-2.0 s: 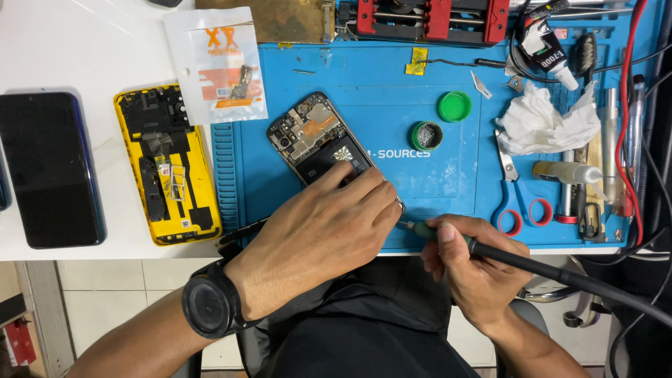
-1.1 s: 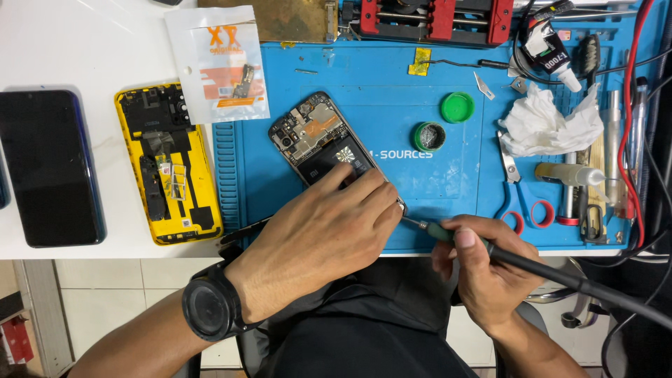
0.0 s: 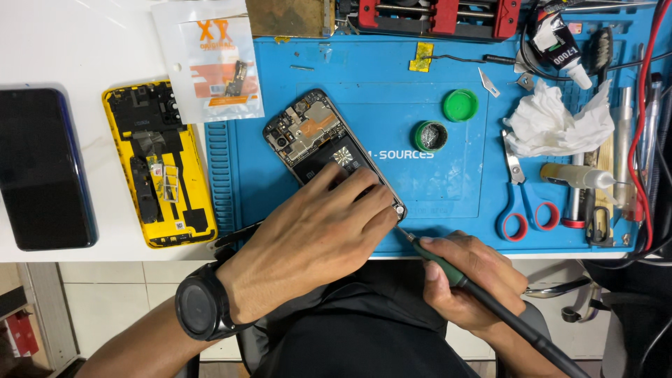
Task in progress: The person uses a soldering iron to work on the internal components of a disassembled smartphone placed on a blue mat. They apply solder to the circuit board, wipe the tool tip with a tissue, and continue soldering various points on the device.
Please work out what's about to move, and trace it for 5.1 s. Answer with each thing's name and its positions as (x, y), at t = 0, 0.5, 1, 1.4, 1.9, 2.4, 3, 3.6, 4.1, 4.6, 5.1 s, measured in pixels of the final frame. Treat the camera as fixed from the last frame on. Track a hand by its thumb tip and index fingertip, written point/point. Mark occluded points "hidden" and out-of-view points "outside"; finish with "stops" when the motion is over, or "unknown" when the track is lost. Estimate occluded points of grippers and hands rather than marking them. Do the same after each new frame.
soldering iron with green and black handle: (483, 297) (482, 297) (482, 296) (487, 295) (484, 296) (486, 297) (486, 294) (488, 290) (490, 290) (489, 290) (507, 285)
left hand: (381, 217)/(384, 210) (385, 213)/(384, 213) (385, 212)/(380, 218) (384, 214)/(379, 219) (393, 212)/(374, 228) (393, 215)/(376, 232) (394, 211)/(378, 229) stops
right hand: (434, 260)/(430, 239) (432, 259)/(430, 241) (433, 259)/(429, 239) (436, 261)/(432, 239) (432, 262)/(429, 239) (434, 265)/(431, 242) (435, 264)/(430, 241) (436, 261)/(431, 240) (438, 259)/(434, 239) (437, 260)/(432, 239) (449, 257)/(441, 238)

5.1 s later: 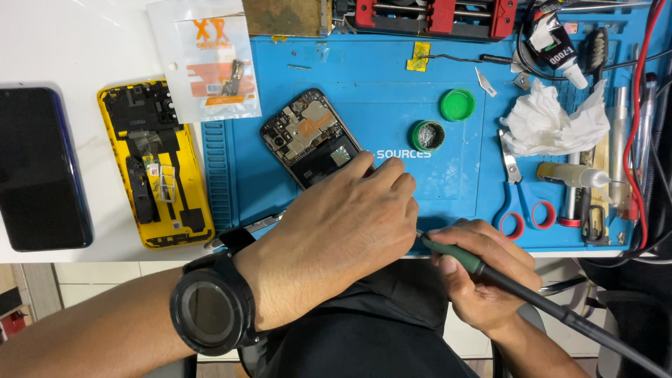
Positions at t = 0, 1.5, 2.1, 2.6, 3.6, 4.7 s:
soldering iron with green and black handle: (502, 280) (491, 281) (487, 282) (491, 280) (490, 282) (484, 283)
left hand: (387, 206)/(372, 225) (362, 206)/(359, 204) (363, 207)/(356, 214) (368, 202)/(358, 218) (385, 195)/(359, 217) (373, 204)/(358, 218)

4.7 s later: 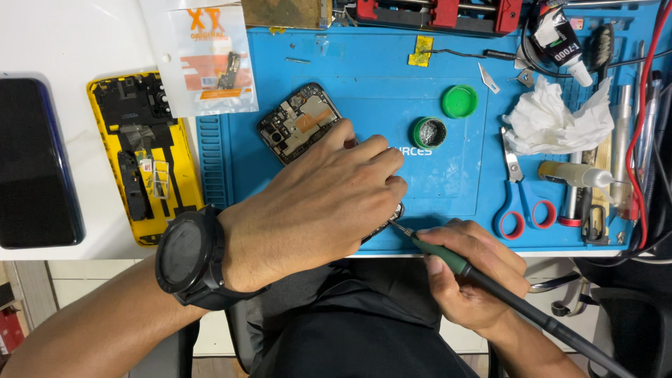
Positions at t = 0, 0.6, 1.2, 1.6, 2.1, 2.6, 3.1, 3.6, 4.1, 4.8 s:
soldering iron with green and black handle: (487, 285) (481, 291) (487, 291) (482, 288) (485, 287) (484, 286) (521, 277) (528, 267) (564, 211) (524, 119)
left hand: (374, 203)/(359, 218) (373, 203)/(360, 218) (376, 207)/(364, 213) (370, 219)/(364, 214) (370, 210)/(362, 216) (374, 207)/(363, 215) (376, 206)/(365, 211) (379, 193)/(356, 218) (362, 196)/(359, 214) (362, 198)/(359, 215)
right hand: (434, 252)/(426, 234) (429, 259)/(421, 236) (436, 260)/(429, 237) (430, 258)/(422, 234) (434, 257)/(425, 235) (432, 257)/(424, 233) (465, 256)/(452, 233) (478, 246)/(464, 224) (505, 144)/(535, 109) (463, 50)/(475, 20)

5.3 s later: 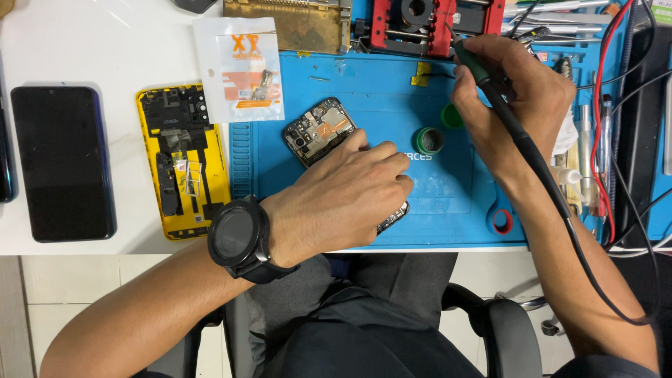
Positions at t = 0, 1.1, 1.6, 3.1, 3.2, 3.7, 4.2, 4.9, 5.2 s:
soldering iron with green and black handle: (510, 122) (562, 246) (500, 258) (495, 257) (495, 257) (494, 258) (495, 257) (507, 251) (511, 252)
left hand: (372, 198)/(373, 209) (387, 192)/(369, 207) (380, 193)/(373, 206) stops
right hand: (459, 69)/(467, 49) (502, 232)/(497, 210) (439, 230)/(439, 222) (435, 230)/(434, 224) (433, 230)/(433, 223) (433, 231)/(434, 224) (435, 232)/(436, 224) (447, 228)/(447, 220) (450, 226)/(450, 220)

